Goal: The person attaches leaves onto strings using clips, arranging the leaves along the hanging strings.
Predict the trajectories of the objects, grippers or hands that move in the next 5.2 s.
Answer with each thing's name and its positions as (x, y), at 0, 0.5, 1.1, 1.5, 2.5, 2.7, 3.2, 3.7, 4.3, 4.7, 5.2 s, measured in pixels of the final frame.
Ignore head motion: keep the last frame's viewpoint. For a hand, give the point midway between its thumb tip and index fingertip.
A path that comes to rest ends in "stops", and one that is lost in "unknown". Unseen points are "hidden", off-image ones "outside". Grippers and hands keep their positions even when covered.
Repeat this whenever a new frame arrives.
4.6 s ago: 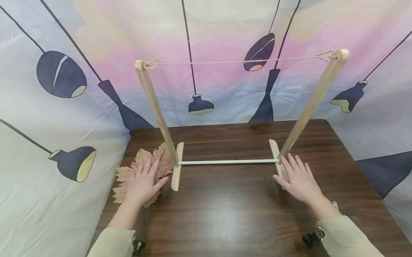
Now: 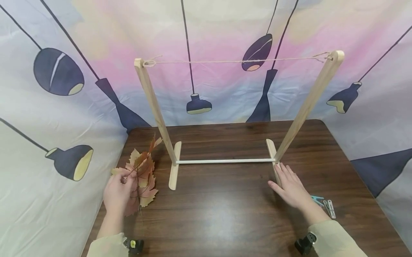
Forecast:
orange maple leaf: (145, 158) (147, 150) (151, 147) (145, 168) (149, 177) (153, 179) (166, 175) (173, 171) stops
left hand: (124, 177) (123, 170) (120, 164) (120, 162) (134, 161) (139, 161) (150, 158) (157, 154) (158, 155) stops

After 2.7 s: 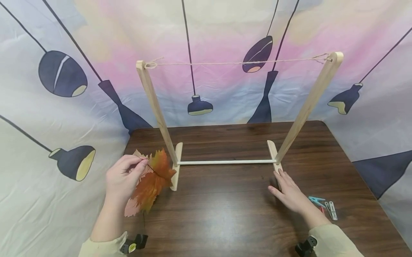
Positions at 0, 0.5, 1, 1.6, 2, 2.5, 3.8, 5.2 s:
orange maple leaf: (154, 179) (167, 175) (174, 172) (175, 173) (175, 173) (175, 173) (177, 174) (190, 161)
turquoise clothespin: (317, 201) (317, 201) (317, 201) (317, 201) (317, 201) (315, 199) (308, 185) (281, 167)
left hand: (140, 162) (152, 158) (158, 154) (159, 156) (159, 156) (159, 158) (166, 153) (177, 142)
right hand: (268, 180) (272, 182) (286, 184) (299, 190) (308, 196) (311, 197) (304, 187) (280, 168)

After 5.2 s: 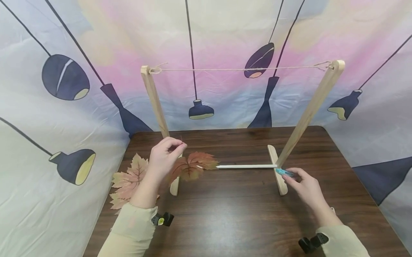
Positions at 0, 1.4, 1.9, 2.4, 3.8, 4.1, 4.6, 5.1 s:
orange maple leaf: (192, 166) (203, 149) (203, 146) (202, 134) (199, 127) (199, 124) stops
turquoise clothespin: (284, 173) (274, 157) (274, 154) (266, 155) (245, 115) (242, 100) (227, 79) (220, 55)
left hand: (180, 146) (188, 124) (190, 119) (190, 105) (186, 94) (187, 91) (188, 88) (187, 87)
right hand: (281, 173) (267, 149) (266, 153) (259, 150) (238, 114) (235, 99) (219, 76) (211, 48)

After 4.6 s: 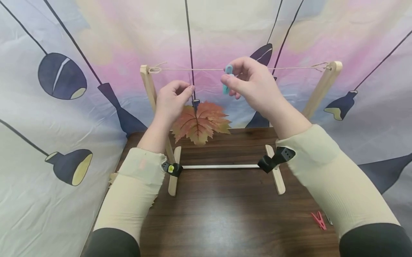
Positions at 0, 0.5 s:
turquoise clothespin: (227, 79) (221, 55)
right hand: (219, 76) (211, 48)

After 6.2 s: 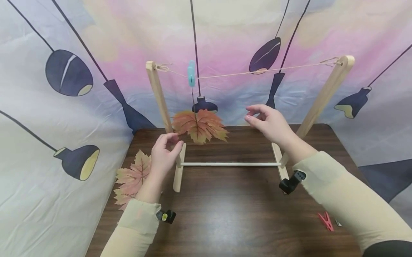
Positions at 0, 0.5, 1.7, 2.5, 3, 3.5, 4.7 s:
left hand: (174, 138) (168, 147) (144, 165) (135, 178) (135, 183) (134, 186) (135, 192)
right hand: (241, 113) (251, 123) (259, 139) (259, 143) (260, 147) (268, 153) (284, 167)

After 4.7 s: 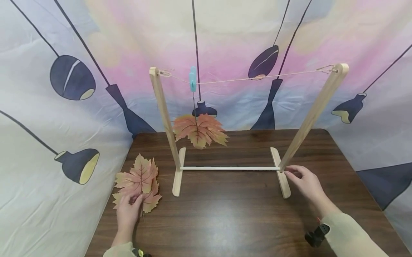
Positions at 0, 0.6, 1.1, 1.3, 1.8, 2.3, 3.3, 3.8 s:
pinkish maple leaf: (138, 178) (138, 178) (139, 177) (139, 177) (140, 176) (138, 173) (136, 163) (139, 156)
left hand: (134, 196) (134, 196) (137, 196) (138, 197) (135, 198) (131, 195) (130, 186) (133, 181)
right hand: (283, 170) (290, 181) (294, 186) (294, 186) (295, 187) (296, 187) (301, 198) (304, 204)

